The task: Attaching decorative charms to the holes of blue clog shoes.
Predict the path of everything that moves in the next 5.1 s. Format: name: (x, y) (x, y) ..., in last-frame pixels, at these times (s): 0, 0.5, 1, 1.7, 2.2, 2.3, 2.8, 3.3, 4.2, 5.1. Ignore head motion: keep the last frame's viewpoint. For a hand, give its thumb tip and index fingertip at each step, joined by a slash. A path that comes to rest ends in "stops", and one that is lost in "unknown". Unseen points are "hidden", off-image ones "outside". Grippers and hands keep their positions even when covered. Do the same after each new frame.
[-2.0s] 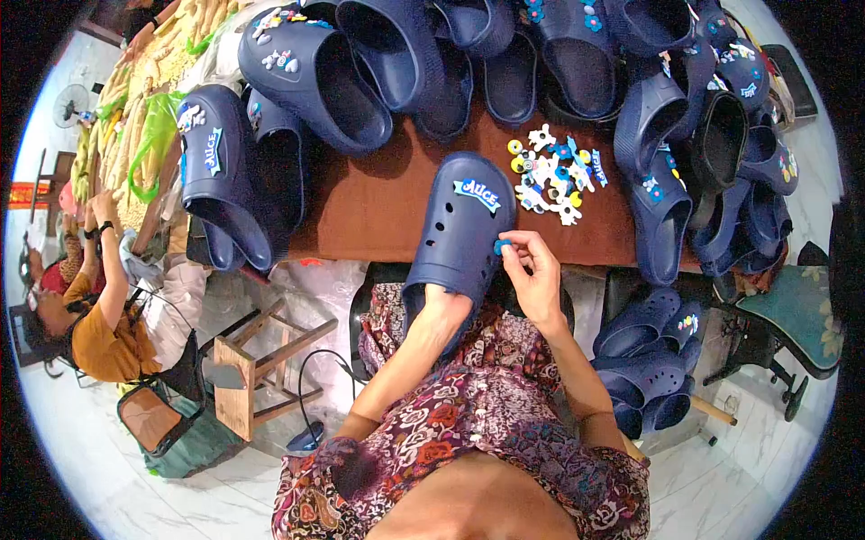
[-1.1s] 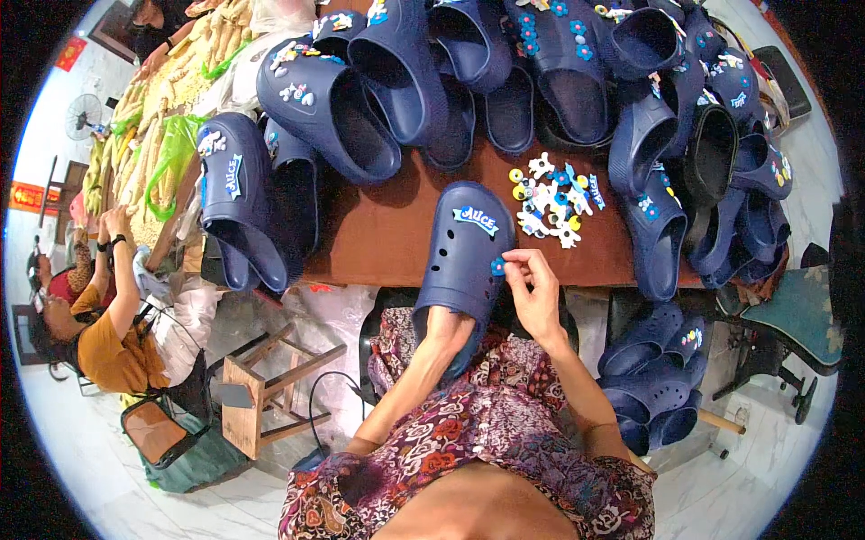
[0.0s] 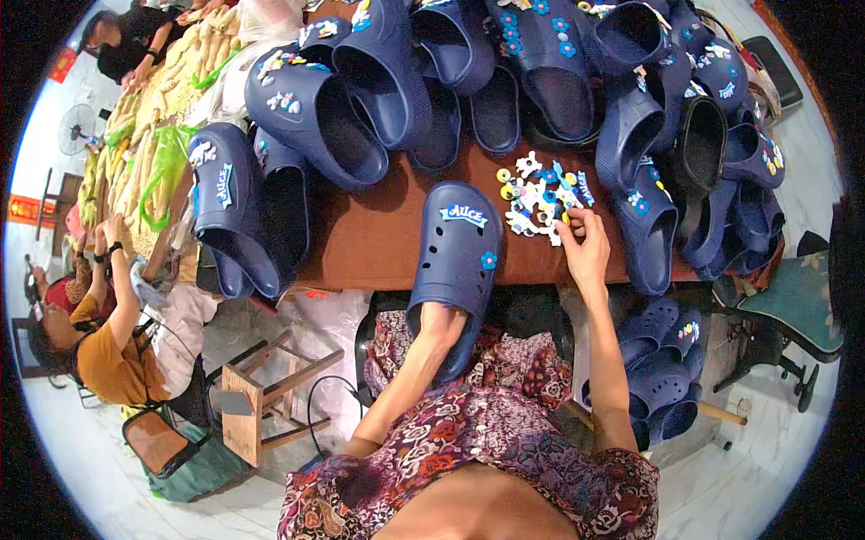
blue flower charm: (489, 261) (486, 261) (490, 261) (494, 263) (493, 262) (493, 262) (495, 271) (497, 281) (497, 296) (494, 296)
pale square charm: hidden hidden (552, 211) (492, 224) (483, 235) (483, 236) (462, 232) (471, 236) (486, 241) (476, 240)
left hand: (438, 267)/(454, 252) (435, 264)/(453, 251) (439, 262)/(452, 249) (439, 258)/(461, 246) (438, 257)/(461, 241) (439, 256)/(461, 241) (439, 251)/(454, 236) (452, 248)/(464, 235) (448, 244)/(464, 236) (451, 255)/(468, 251)
right hand: (561, 224)/(572, 214) (551, 226)/(554, 216) (544, 217)/(553, 212) (495, 225)/(494, 219) (491, 238)/(490, 229) (490, 241)/(492, 232) (468, 234)/(467, 226) (474, 234)/(483, 223) (486, 244)/(482, 213) (480, 242)/(480, 221)

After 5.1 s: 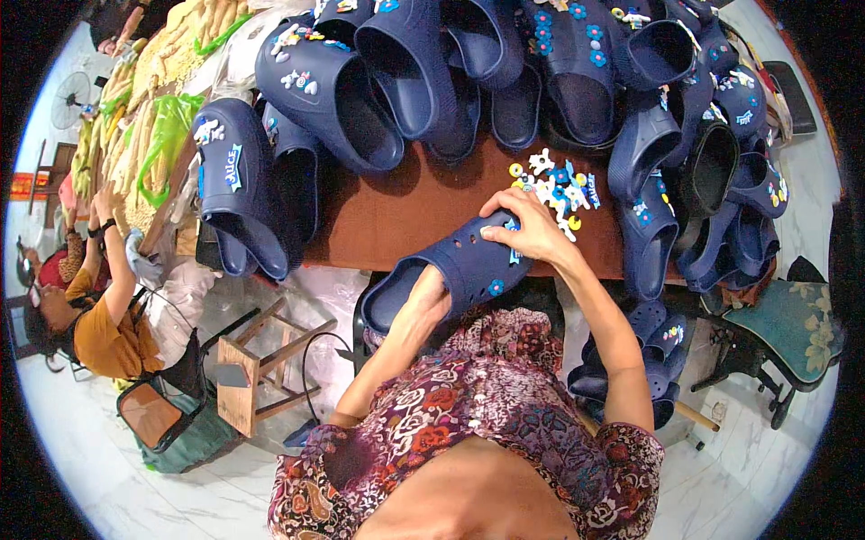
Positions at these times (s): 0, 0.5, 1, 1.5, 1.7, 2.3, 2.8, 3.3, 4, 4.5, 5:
navy clog with Alice banner: (453, 273) (455, 268) (450, 281) (457, 266) (458, 261) (459, 256) stops
blue flower charm: (496, 288) (494, 291) (490, 306) (487, 282) (490, 275) (492, 271) (491, 262) stops
pale square charm: (484, 232) (487, 236) (487, 258) (463, 233) (461, 227) (460, 223) (453, 219) stops
yellow round charm: hidden hidden hidden hidden hidden hidden hidden hidden (524, 186) (508, 265) (492, 276)
left hand: (458, 245)/(474, 241) (438, 266)/(467, 246) (473, 291)/(472, 265) (449, 262)/(457, 253) (448, 256)/(457, 246) (448, 253)/(457, 239) (438, 247)/(453, 236) (437, 247)/(450, 236) (440, 247)/(452, 241) (474, 279)/(465, 253) (474, 285)/(459, 257)
right hand: (488, 235)/(489, 214) (493, 237)/(495, 202) (491, 259)/(496, 226) (564, 205)/(560, 196) (551, 215)/(547, 209) (543, 231)/(546, 222) (563, 212)/(567, 205) (564, 207)/(566, 199) (522, 191)/(527, 182) (514, 266)/(510, 256) (495, 280)/(497, 271)

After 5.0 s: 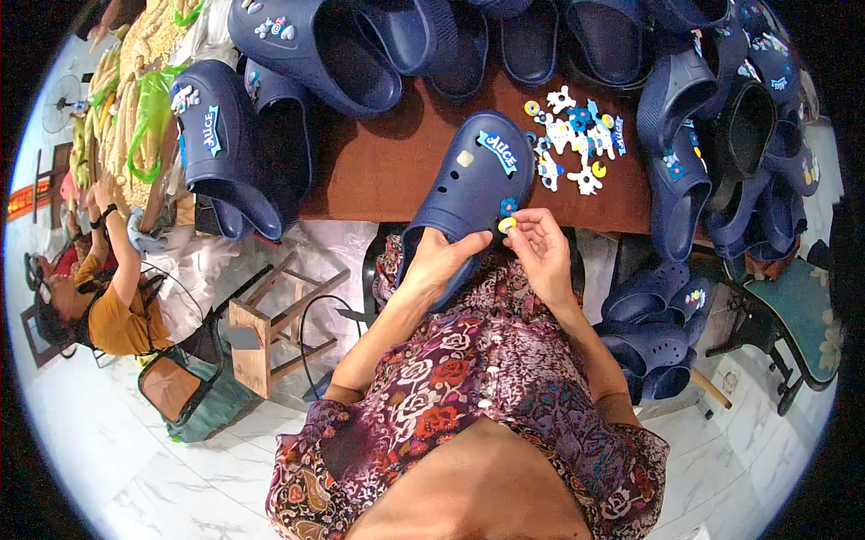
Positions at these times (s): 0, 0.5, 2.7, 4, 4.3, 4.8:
yellow round charm: (508, 225) (495, 238) stops
pale lilac heart charm: hidden hidden (542, 158) (508, 229) (506, 207) (554, 191)
left hand: (488, 235)/(471, 204) (493, 251)/(478, 218) (499, 240)/(486, 222) (499, 246)/(489, 224) (503, 253)/(484, 218) (501, 246)/(483, 215)
right hand: (511, 230)/(513, 220) (501, 241)/(497, 237) (547, 161)/(554, 151) (513, 236)/(514, 219) (510, 218)/(512, 201) (551, 197)/(559, 187)

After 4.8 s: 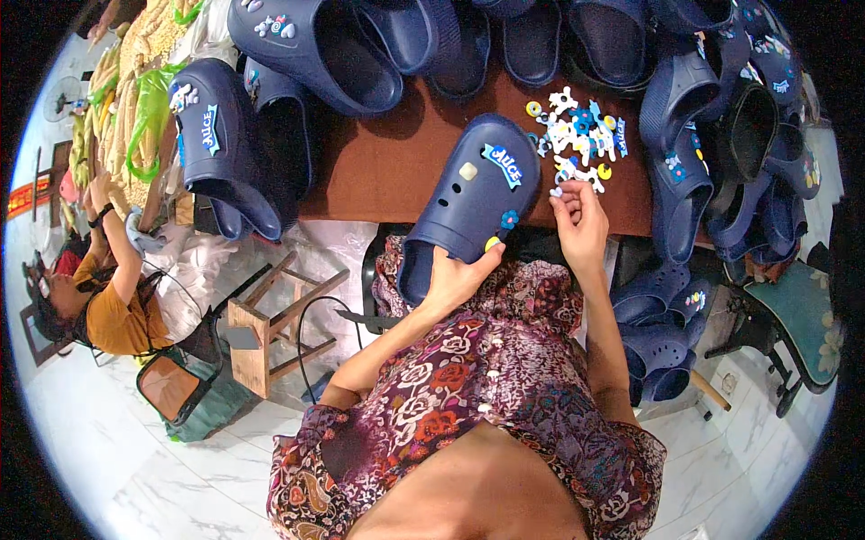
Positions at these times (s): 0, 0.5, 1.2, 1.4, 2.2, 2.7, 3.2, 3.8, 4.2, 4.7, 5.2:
navy clog with Alice banner: (468, 202) (469, 204) (466, 202) (466, 203) (467, 205) (468, 202) (478, 197) (482, 202) (478, 209) (475, 215) (480, 222)
blue flower charm: (510, 219) (511, 219) (511, 216) (513, 216) (510, 220) (511, 220) (510, 220) (517, 227) (513, 234) (519, 242) (529, 249)
pale square charm: (468, 171) (473, 169) (480, 161) (480, 163) (481, 167) (478, 164) (478, 166) (487, 174) (495, 179) (515, 188) (533, 199)
yellow round charm: (492, 243) (493, 246) (489, 242) (491, 242) (490, 246) (489, 247) (488, 249) (494, 255) (488, 260) (494, 264) (502, 271)
pale lilac heart charm: (556, 193) (553, 190) (506, 234) (502, 234) (498, 232) (498, 231) (498, 232) (503, 239) (499, 243) (507, 250) (515, 258)
yellow ring charm: (604, 173) (604, 173) (604, 173) (604, 173) (604, 173) (604, 173) (604, 173) (604, 173) (602, 170) (617, 169) (543, 200)
left hand: (502, 249)/(483, 217) (504, 249)/(486, 218) (501, 241)/(494, 212) (499, 242)/(492, 211) (499, 244)/(487, 220) (445, 210)/(462, 194) (421, 195)/(457, 188) (432, 201)/(464, 194) (434, 200)/(463, 194) (453, 202)/(475, 196) (473, 204)/(495, 199)
right hand: (552, 199)/(561, 189) (553, 198)/(559, 184) (513, 242)/(515, 227) (512, 238)/(509, 226) (503, 232)/(512, 226) (525, 229)/(528, 221) (591, 197)/(599, 179) (613, 184)/(616, 172) (607, 179)/(608, 161) (617, 174)/(618, 160) (553, 198)/(551, 186)

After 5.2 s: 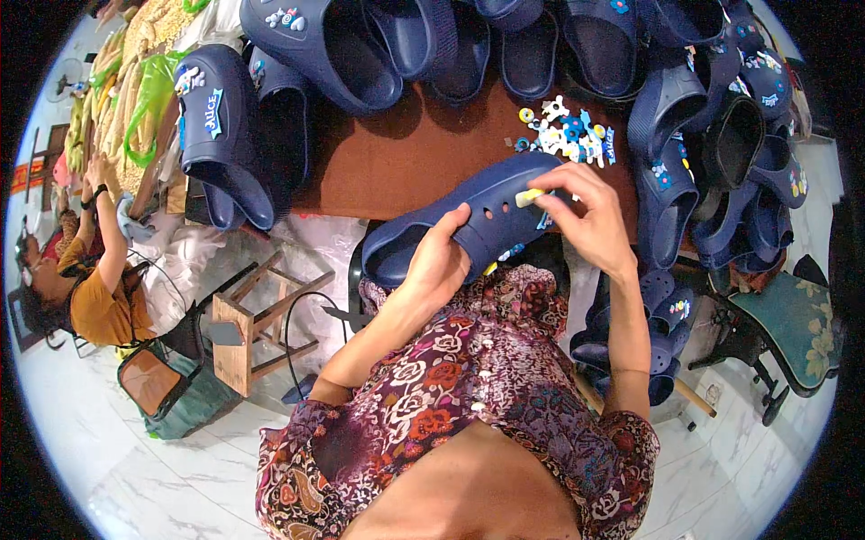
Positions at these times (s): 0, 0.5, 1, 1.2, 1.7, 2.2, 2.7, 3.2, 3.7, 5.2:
navy clog with Alice banner: (470, 220) (463, 224) (459, 225) (458, 221) (462, 223) (467, 231) (467, 234) (467, 238) (461, 239) (469, 234)
blue flower charm: (518, 248) hidden hidden hidden (503, 263) (499, 270) (499, 273) (502, 274) hidden hidden
pale square charm: (523, 200) hidden hidden hidden hidden (512, 222) (511, 225) (516, 225) (531, 235) hidden
yellow round charm: (491, 269) (485, 271) (480, 272) (472, 267) (470, 271) (468, 279) (467, 282) (471, 283) (478, 282) hidden
pale lilac heart charm: (504, 256) hidden hidden hidden (487, 264) (484, 273) (483, 275) (487, 276) hidden hidden
yellow ring charm: (534, 194) (518, 214) (514, 214) (510, 210) (506, 210) (494, 219) (492, 220) (497, 221) (511, 229) (515, 234)
small white charm: hidden hidden hidden hidden hidden hidden (570, 177) (555, 179) (495, 235) (500, 240)
left hand: (464, 202)/(486, 199) (476, 206)/(495, 207) (498, 222)/(507, 212) (495, 227)/(502, 211) (487, 230)/(491, 214) (474, 234)/(480, 226) (471, 237)/(475, 224) (477, 238)/(483, 226) (487, 249)/(496, 233) (501, 241)/(502, 230)
right hand: (543, 198)/(541, 186) (528, 212)/(528, 204) (525, 213)/(526, 203) (518, 212)/(519, 201) (524, 208)/(518, 197) (577, 191)/(585, 175) (573, 184)/(576, 175) (558, 188)/(561, 177) (507, 237)/(506, 226) (514, 246)/(514, 232)

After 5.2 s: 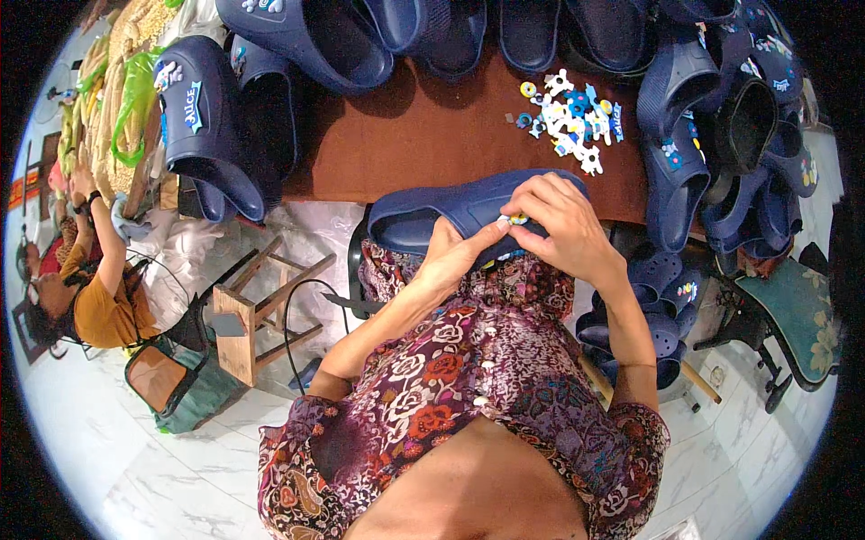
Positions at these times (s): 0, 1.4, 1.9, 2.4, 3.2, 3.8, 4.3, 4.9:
navy clog with Alice banner: (470, 216) (478, 195) (479, 207) (495, 203) (563, 136) (710, 104) (763, 61) (733, 47)
blue flower charm: hidden (520, 227) (522, 238) (529, 243) (607, 171) (769, 114) hidden hidden
pale square charm: hidden (518, 172) (512, 177) (524, 183) (571, 92) (736, 36) hidden hidden
yellow round charm: hidden (493, 245) (492, 257) (497, 259) (579, 201) (751, 137) hidden hidden
pale lilac heart charm: hidden (507, 233) (507, 244) (513, 247) (590, 181) (758, 120) hidden hidden
yellow ring charm: (519, 217) (495, 176) (490, 180) (500, 184) (546, 103) (720, 37) hidden hidden
small white charm: (503, 223) (479, 186) (476, 190) (485, 193) (532, 120) (709, 45) hidden hidden
left hand: (505, 224)/(505, 211) (480, 195)/(482, 179) (476, 198)/(482, 188) (484, 207)/(492, 191) (535, 165)/(547, 149) (511, 179)/(521, 161) (473, 184)/(489, 174) (468, 184)/(486, 174)
right hand: (518, 229)/(518, 214) (577, 191)/(591, 163) (549, 170)/(551, 159) (563, 192)/(588, 159) (524, 230)/(560, 193) (690, 170)/(707, 160) (760, 60)/(754, 73) (718, 238)/(718, 235)

